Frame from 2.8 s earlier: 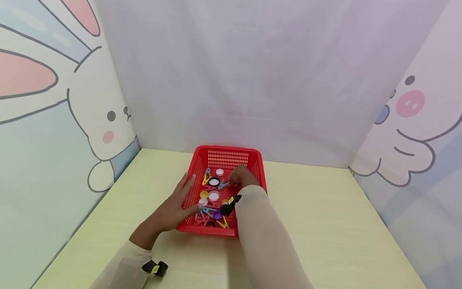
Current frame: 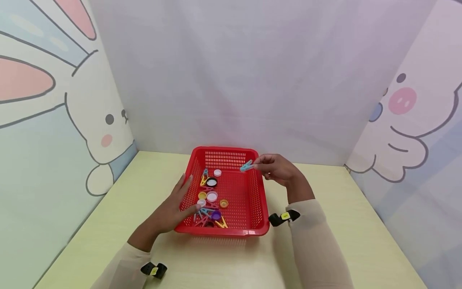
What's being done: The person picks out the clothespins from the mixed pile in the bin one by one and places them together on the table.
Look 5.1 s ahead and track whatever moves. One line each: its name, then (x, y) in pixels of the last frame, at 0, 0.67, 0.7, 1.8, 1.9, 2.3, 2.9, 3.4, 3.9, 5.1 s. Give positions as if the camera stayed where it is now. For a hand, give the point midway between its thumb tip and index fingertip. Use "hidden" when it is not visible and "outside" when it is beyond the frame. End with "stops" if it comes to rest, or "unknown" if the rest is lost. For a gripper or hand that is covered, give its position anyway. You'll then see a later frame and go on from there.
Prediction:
light blue clothespin: (247, 166) (270, 170) (272, 171) (282, 188) (282, 189) (281, 191) (280, 194) (279, 195) stops
right hand: (255, 168) (280, 174) (281, 174) (291, 191) (291, 192) (290, 193) (286, 193) (285, 193) (284, 192) (280, 194)

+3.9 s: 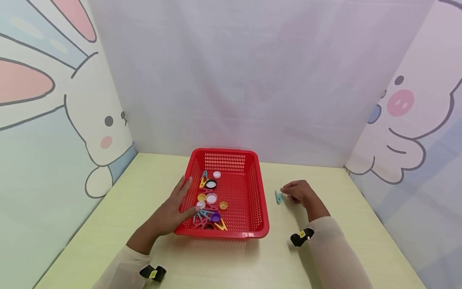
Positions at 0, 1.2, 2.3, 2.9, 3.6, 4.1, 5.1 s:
right hand: (283, 193) (280, 195) (278, 191) (263, 169) (233, 173) (219, 177) (205, 200)

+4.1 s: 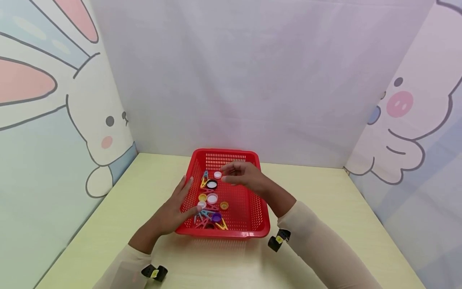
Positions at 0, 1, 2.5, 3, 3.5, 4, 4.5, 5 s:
right hand: (220, 177) (206, 200) (208, 219) (208, 223) (207, 223) (209, 219) (209, 218) (209, 213)

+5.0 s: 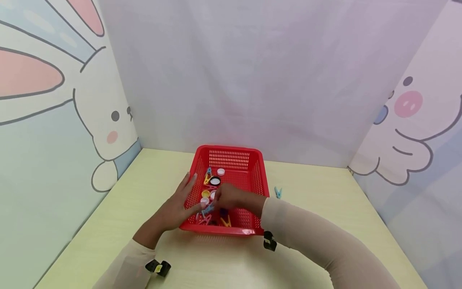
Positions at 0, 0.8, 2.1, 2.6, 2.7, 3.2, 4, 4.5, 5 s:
light blue clothespin: (209, 209) (220, 193) (242, 185) (256, 182) (259, 181) (276, 182) (289, 185) (291, 188) (289, 193)
right hand: (213, 210) (225, 195) (247, 188) (262, 183) (265, 183) (283, 183) (295, 185) (297, 187) (293, 191)

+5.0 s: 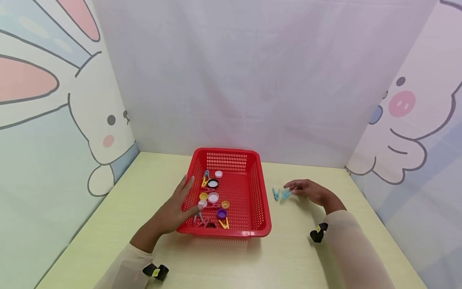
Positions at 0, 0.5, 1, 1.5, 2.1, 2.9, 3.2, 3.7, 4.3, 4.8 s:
right hand: (291, 192) (290, 192) (289, 193) (289, 193) (290, 187) (279, 173) (273, 167) (258, 165) (241, 170) (222, 188)

